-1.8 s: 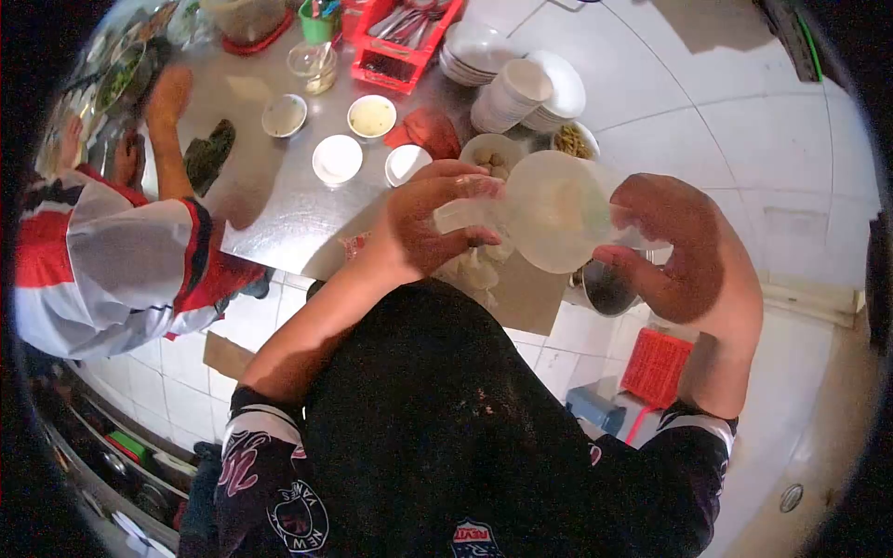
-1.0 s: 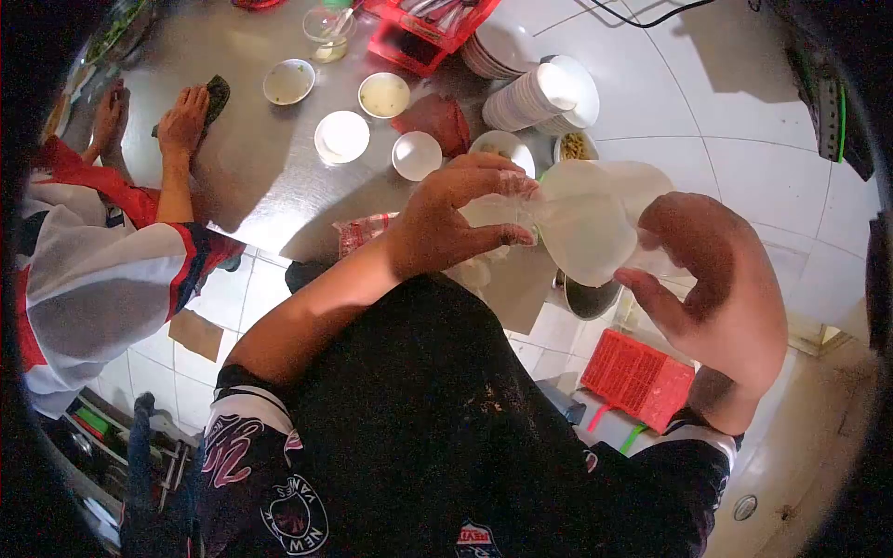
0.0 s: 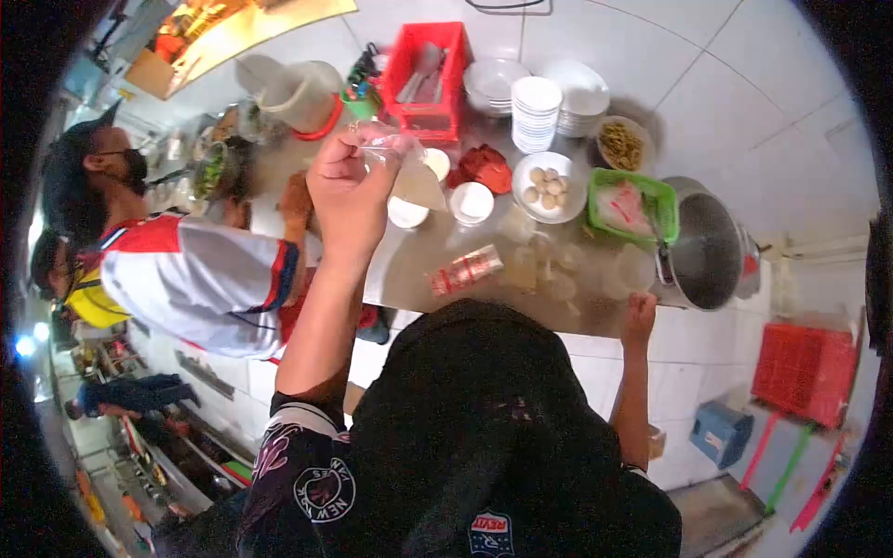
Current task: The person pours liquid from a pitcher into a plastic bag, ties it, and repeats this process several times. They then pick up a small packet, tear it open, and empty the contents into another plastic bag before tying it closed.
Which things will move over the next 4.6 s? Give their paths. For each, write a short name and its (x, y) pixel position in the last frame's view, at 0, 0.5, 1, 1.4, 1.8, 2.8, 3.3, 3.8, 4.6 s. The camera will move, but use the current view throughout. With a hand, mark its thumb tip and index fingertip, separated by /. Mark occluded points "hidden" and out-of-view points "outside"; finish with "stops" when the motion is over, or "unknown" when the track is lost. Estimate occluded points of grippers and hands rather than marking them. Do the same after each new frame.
small clear plastic bag of broth: (407, 172) (411, 212) (396, 184) (378, 166) (402, 197) (422, 210) (422, 200) hidden hidden
left hand: (399, 147)/(385, 137) (413, 197)/(404, 197) (385, 181)/(373, 182) (379, 182)/(372, 168) (402, 199)/(395, 196) (433, 230)/(437, 206) (419, 214)/(427, 203) (430, 219)/(436, 206) (416, 215)/(414, 203)
right hand: (635, 292)/(637, 296) (567, 232)/(581, 215) (419, 177)/(414, 166) (367, 162)/(363, 142) (395, 191)/(403, 186) (417, 187)/(416, 182) (433, 179)/(425, 164) (396, 202)/(390, 193) (399, 200)/(397, 192)

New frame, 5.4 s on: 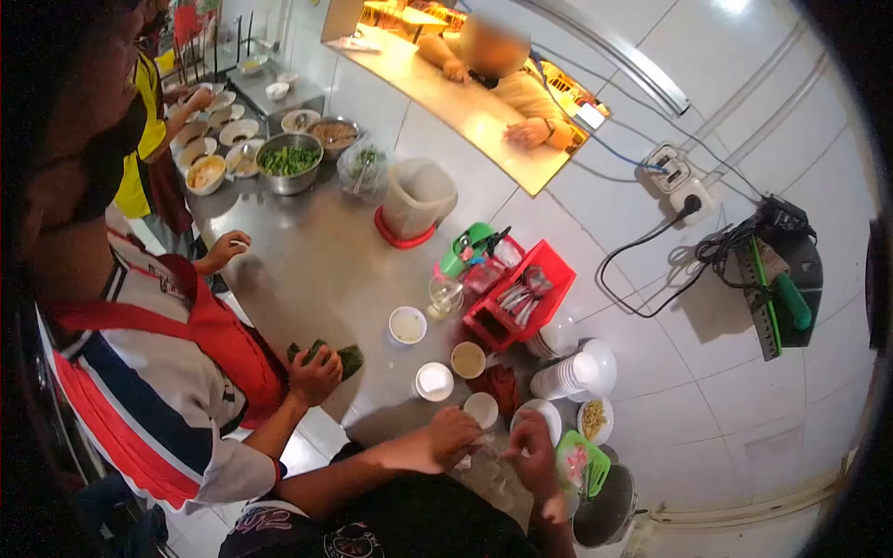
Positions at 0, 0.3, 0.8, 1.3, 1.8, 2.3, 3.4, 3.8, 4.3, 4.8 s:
small clear plastic bag of broth: (487, 446) (475, 447) (453, 447) (470, 414) (469, 385) (464, 436) (491, 432) (483, 437) (470, 442) (456, 449)
left hand: (473, 453)/(483, 443) (461, 460)/(472, 446) (430, 452)/(448, 440) (462, 424)/(474, 411) (464, 400)/(473, 421) (470, 454)/(481, 457) (477, 443)/(473, 427) (524, 448)/(515, 434) (512, 453)/(503, 440) (448, 443)/(440, 447)
right hand: (518, 437)/(520, 433) (466, 445)/(463, 439) (475, 429)/(468, 435) (472, 420)/(464, 409) (484, 414)/(481, 402) (476, 477)/(472, 468) (499, 434)/(501, 424) (541, 414)/(550, 400) (507, 405)/(516, 402) (468, 427)/(467, 426)

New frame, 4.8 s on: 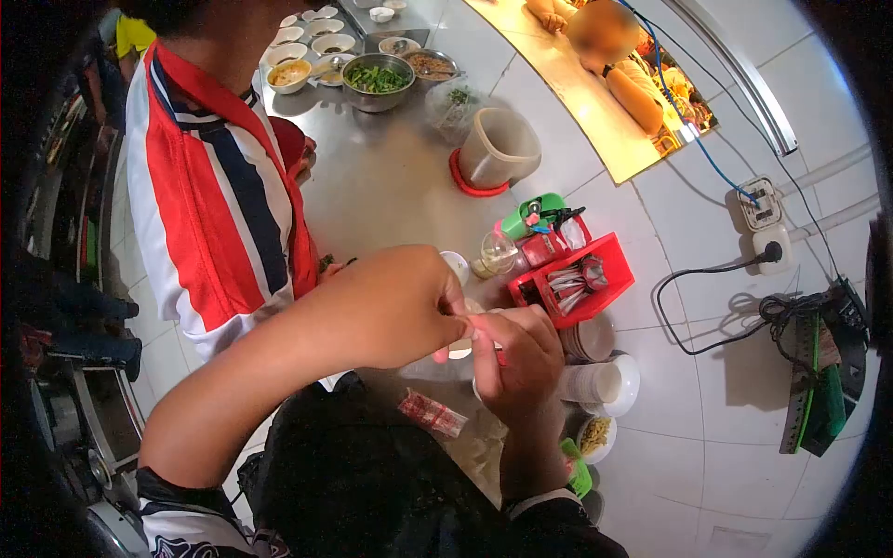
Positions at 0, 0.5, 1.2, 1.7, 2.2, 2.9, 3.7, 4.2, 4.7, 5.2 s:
small clear plastic bag of broth: (462, 342) (440, 338) (431, 354) (418, 360) (412, 374) (381, 365) (391, 364) (410, 361) (428, 373) (416, 375)
left hand: (457, 329)/(447, 335) (434, 349)/(427, 339) (412, 359)/(426, 338) (392, 377)/(405, 361) (387, 382)/(405, 364) (376, 353)/(380, 337) (389, 354)/(388, 340) (413, 368)/(411, 353) (433, 379)/(444, 371) (428, 378)/(428, 371)
right hand: (482, 329)/(483, 315) (458, 343)/(462, 330) (441, 349)/(444, 333) (427, 345)/(422, 333) (419, 340)/(431, 317) (395, 353)/(392, 340) (396, 356)/(398, 346) (424, 361)/(432, 350) (447, 387)/(457, 380) (444, 385)/(446, 384)

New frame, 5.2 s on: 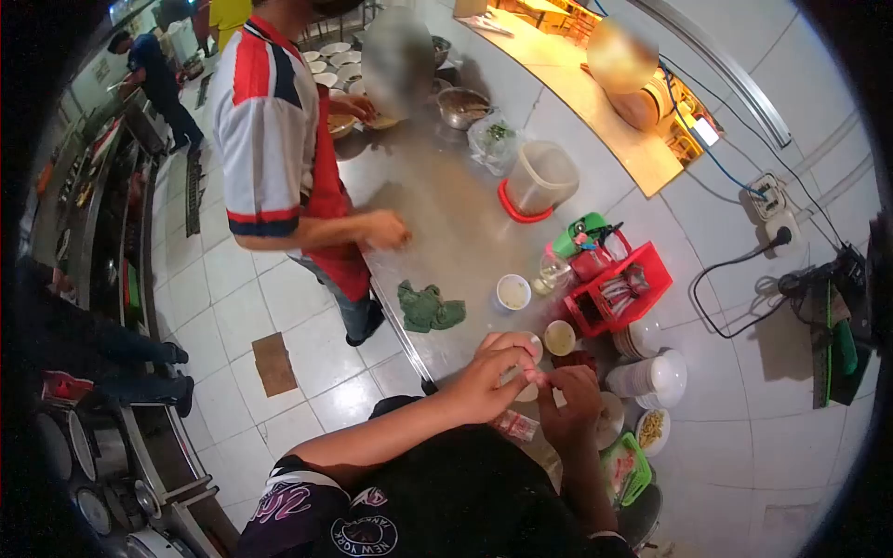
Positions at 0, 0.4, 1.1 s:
small clear plastic bag of broth: (519, 378) (530, 396) (473, 475)
left hand: (528, 379)/(529, 373) (529, 386)/(538, 380) (465, 466)/(475, 456)
right hand: (542, 383)/(544, 381) (549, 386)/(552, 387) (490, 457)/(492, 463)

